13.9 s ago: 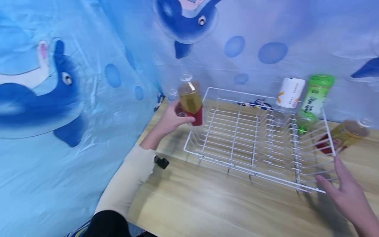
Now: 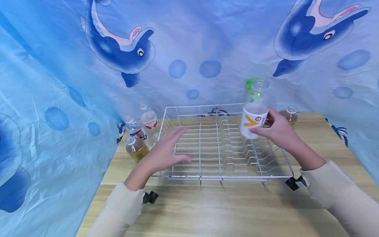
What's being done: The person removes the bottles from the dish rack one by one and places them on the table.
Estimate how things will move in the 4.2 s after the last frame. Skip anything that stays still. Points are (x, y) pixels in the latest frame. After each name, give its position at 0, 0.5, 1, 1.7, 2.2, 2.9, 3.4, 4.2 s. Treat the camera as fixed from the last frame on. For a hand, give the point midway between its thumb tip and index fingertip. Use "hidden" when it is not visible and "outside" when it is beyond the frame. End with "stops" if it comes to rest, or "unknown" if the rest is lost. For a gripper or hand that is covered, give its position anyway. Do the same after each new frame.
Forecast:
clear bottle with white and orange label: (255, 112) (291, 119) (311, 129) (301, 141) (299, 143) stops
left hand: (186, 144) (169, 157) unknown
right hand: (252, 120) (285, 127) (305, 136) (296, 147) (294, 148) (296, 161) (281, 157) (273, 158)

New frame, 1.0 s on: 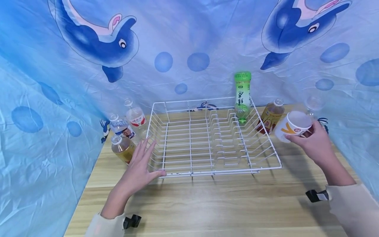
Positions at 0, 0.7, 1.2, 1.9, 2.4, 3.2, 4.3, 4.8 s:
clear bottle with white and orange label: (298, 122) (288, 133) stops
right hand: (292, 128) (284, 140) (282, 141) (284, 153) (270, 150) (263, 151) stops

